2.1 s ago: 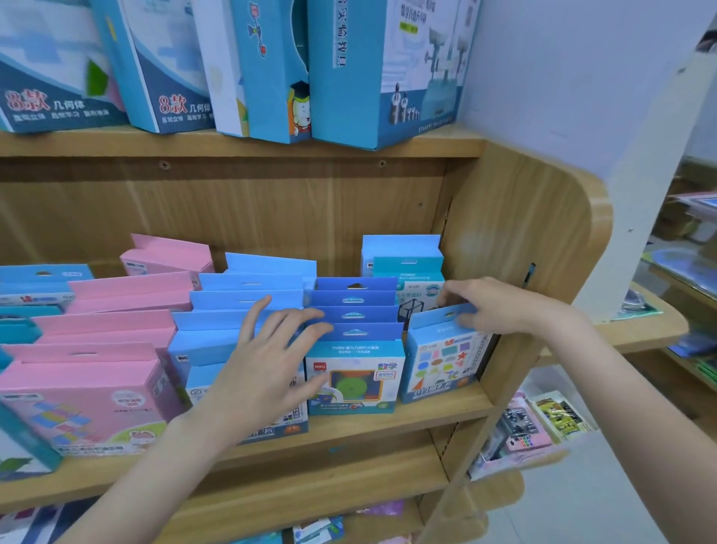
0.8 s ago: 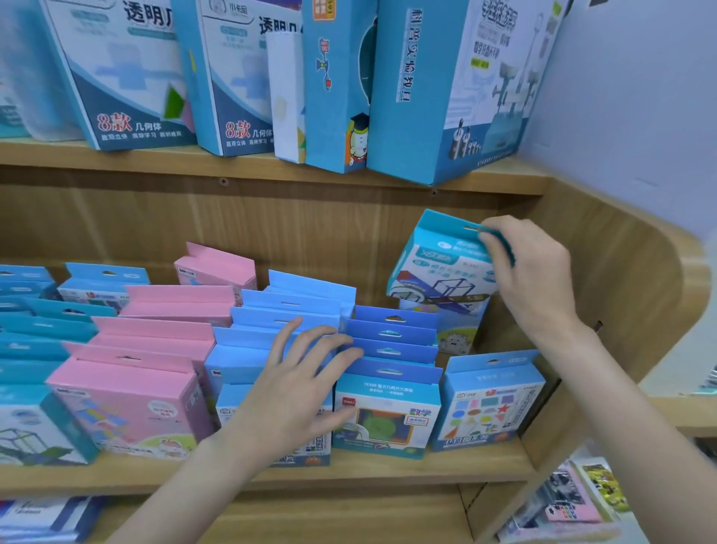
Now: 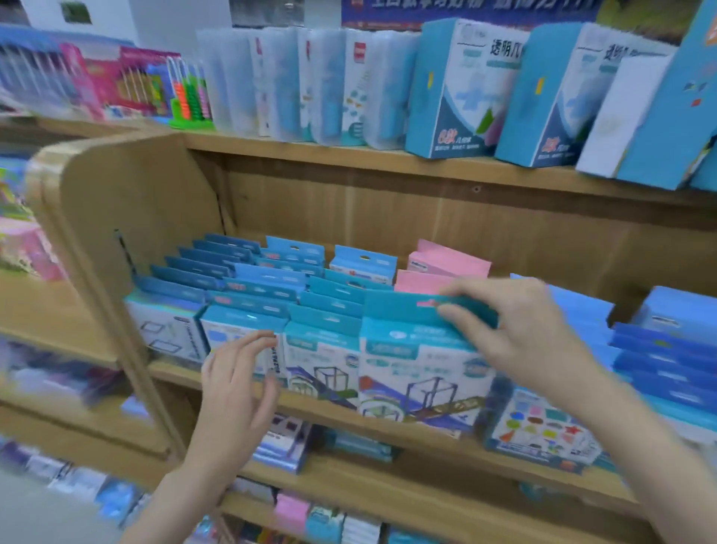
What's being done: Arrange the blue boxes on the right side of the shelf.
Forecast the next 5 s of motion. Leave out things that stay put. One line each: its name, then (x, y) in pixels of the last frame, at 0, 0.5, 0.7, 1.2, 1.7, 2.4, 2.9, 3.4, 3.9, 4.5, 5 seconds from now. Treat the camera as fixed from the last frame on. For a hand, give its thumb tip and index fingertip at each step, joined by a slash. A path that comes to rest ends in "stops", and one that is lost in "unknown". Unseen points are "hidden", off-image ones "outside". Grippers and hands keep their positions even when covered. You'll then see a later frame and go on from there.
teal box with cuboid frame picture: (423, 365) (308, 370) (312, 358) (313, 348) stops
blue box with colorful shapes: (363, 267) (363, 267) (363, 267) (362, 260) (389, 204) (425, 267) (652, 317) outside outside outside outside
light blue box with pinwheel picture: (678, 311) (678, 311) (678, 311) (678, 311) (678, 311) (678, 311) (678, 311) (678, 311) (678, 311) (691, 327) (677, 316)
left hand: (276, 367)/(281, 340) (296, 394)/(299, 316) (304, 382)/(301, 309) (323, 372)/(323, 304) (325, 350)/(325, 306) (286, 338)/(294, 312) (402, 355)/(419, 322) (706, 394)/(694, 354) (707, 437)/(649, 387) (710, 412)/(663, 382) (625, 338)/(607, 332)
right hand: (437, 306)/(432, 302) (338, 336)/(338, 328) (343, 328)/(343, 320) (384, 263)/(386, 254) (433, 167)/(437, 169) (485, 226)/(478, 237) outside outside outside outside outside

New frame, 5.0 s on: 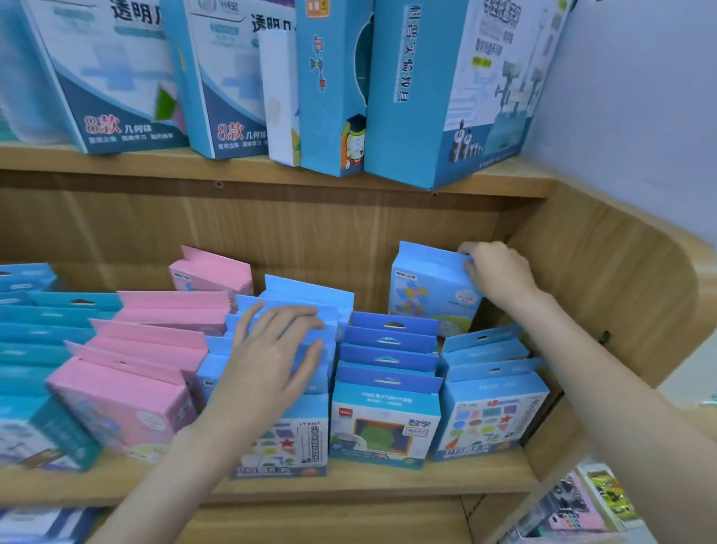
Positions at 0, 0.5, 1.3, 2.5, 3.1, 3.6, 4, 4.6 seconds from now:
light blue box with pinwheel picture: (435, 289) (366, 268) (308, 277) stops
blue box with colorful shapes: (282, 435) (282, 435) (282, 435) (271, 433) (432, 317) (464, 289) (457, 308) (449, 315)
left hand: (317, 338)/(319, 330) (238, 338)/(246, 330) (207, 383)/(216, 360) (186, 441)/(198, 395) (238, 409)/(252, 359) (319, 363)/(328, 322) (319, 365)/(325, 328) (272, 360)/(279, 326)
right hand: (474, 257)/(459, 251) (403, 241)/(392, 238) (343, 261)/(326, 271) (301, 398)/(303, 383) (490, 266)/(481, 259) (492, 252)/(483, 247) (491, 285)/(472, 282) (422, 268)/(405, 257)

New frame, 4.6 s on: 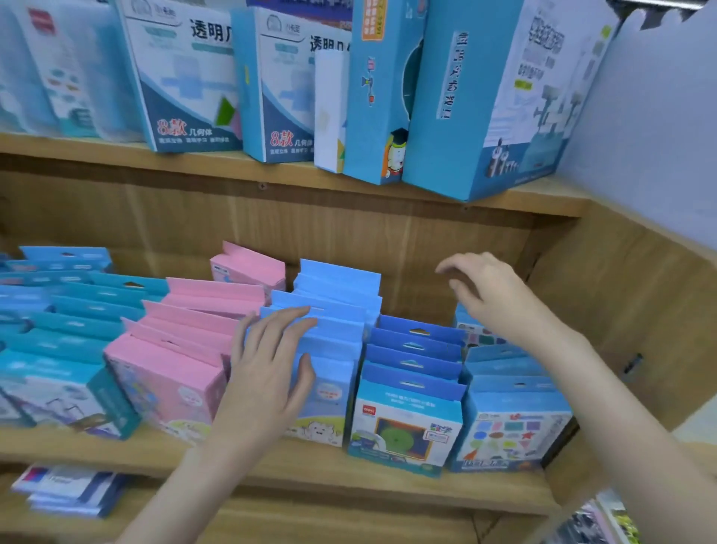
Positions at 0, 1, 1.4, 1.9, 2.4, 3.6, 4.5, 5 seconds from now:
left hand: (304, 351)/(313, 320) outside outside outside outside outside outside outside
right hand: (452, 277)/(435, 265) outside outside outside outside outside outside outside

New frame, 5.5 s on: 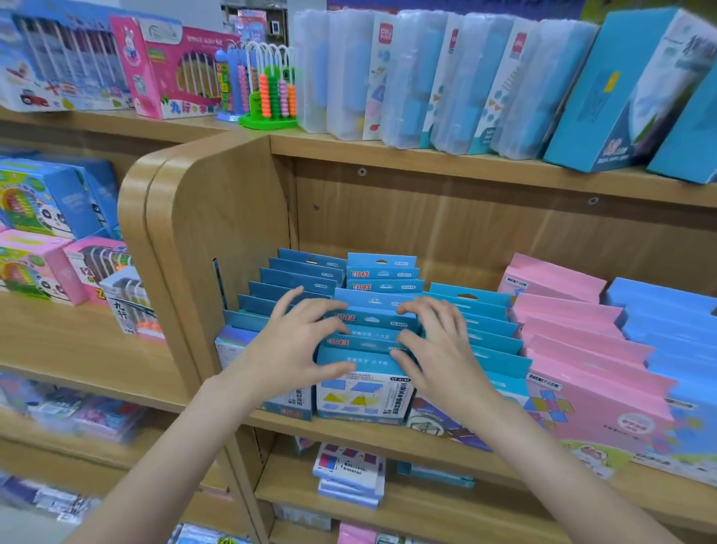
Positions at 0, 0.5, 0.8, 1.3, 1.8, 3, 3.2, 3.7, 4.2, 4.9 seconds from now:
blue box with colorful shapes: (375, 301) (372, 308) (381, 289) (469, 209) outside outside outside outside hidden hidden
left hand: (361, 362)/(343, 337) (360, 362)/(347, 338) (358, 364)/(347, 337) (356, 354)/(352, 323) (516, 349)/(525, 330) outside outside outside (519, 333)/(515, 321) (358, 349)/(345, 309)
right hand: (392, 352)/(403, 355) (395, 296)/(395, 293) (404, 259)/(406, 265) (513, 173)/(515, 174) outside outside outside outside (624, 273)/(604, 257) (402, 292)/(402, 284)

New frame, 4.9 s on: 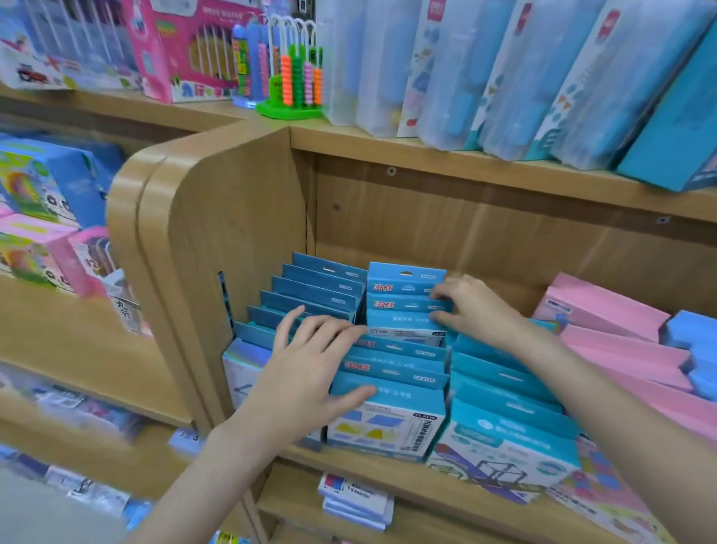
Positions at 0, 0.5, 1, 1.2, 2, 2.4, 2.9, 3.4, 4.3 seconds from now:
teal box with triangles and parallelograms: (398, 353) (398, 353) (398, 353) (398, 353) (398, 353) (395, 362) (393, 373) (390, 384) (391, 381)
teal box with triangles and parallelograms: (406, 317) (415, 282) (443, 246) (438, 250) (401, 322) (401, 340) (401, 340) (395, 354) (398, 355)
teal box with triangles and parallelograms: (403, 288) (403, 288) (403, 288) (403, 288) (403, 288) (406, 308) (413, 282) (401, 335) (403, 332)
left hand: (378, 384)/(365, 332) (378, 385)/(365, 339) (360, 388)/(356, 361) (362, 409)/(355, 381) (369, 391)/(371, 293) (368, 394)/(370, 341) (373, 402)/(374, 338) (371, 414)/(369, 353) (369, 408)/(364, 353)
right hand: (428, 311)/(428, 301) (444, 241)/(444, 247) (492, 214)/(484, 216) (490, 220)/(482, 222) (424, 310)/(424, 314) (422, 286)/(415, 273) (440, 237)/(434, 241) (416, 311)/(412, 318) (407, 307)/(410, 304)

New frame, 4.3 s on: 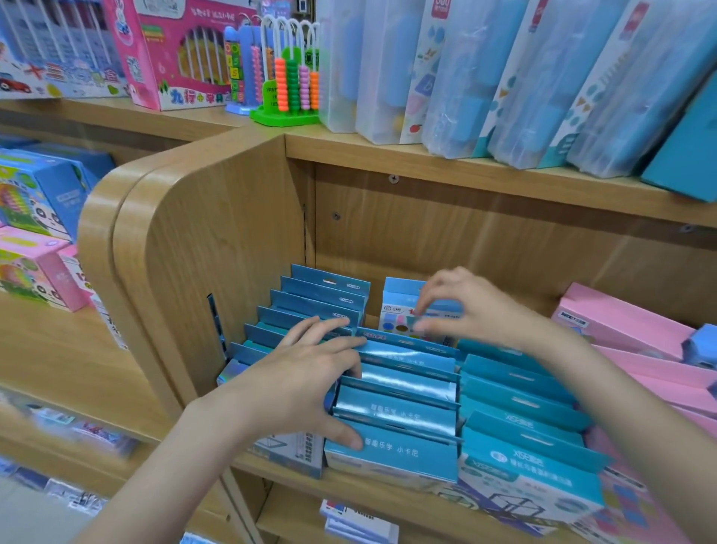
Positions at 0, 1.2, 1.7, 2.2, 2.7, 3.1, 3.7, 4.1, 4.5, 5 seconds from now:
teal box with triangles and parallelograms: (397, 406) (401, 374) stops
teal box with triangles and parallelograms: (403, 378) (404, 343) stops
teal box with triangles and parallelograms: (408, 351) (460, 255) (513, 294) (520, 306) outside outside outside outside outside hidden
left hand: (373, 438)/(367, 375) (365, 397)/(375, 341) (374, 378)/(370, 363) (376, 366)/(379, 322) (689, 440)/(697, 398) outside outside outside outside (497, 444)/(487, 405)
right hand: (412, 325)/(415, 320) (507, 214)/(505, 233) (576, 247)/(564, 264) (589, 253)/(569, 274) outside outside outside outside outside (630, 364)/(611, 329)

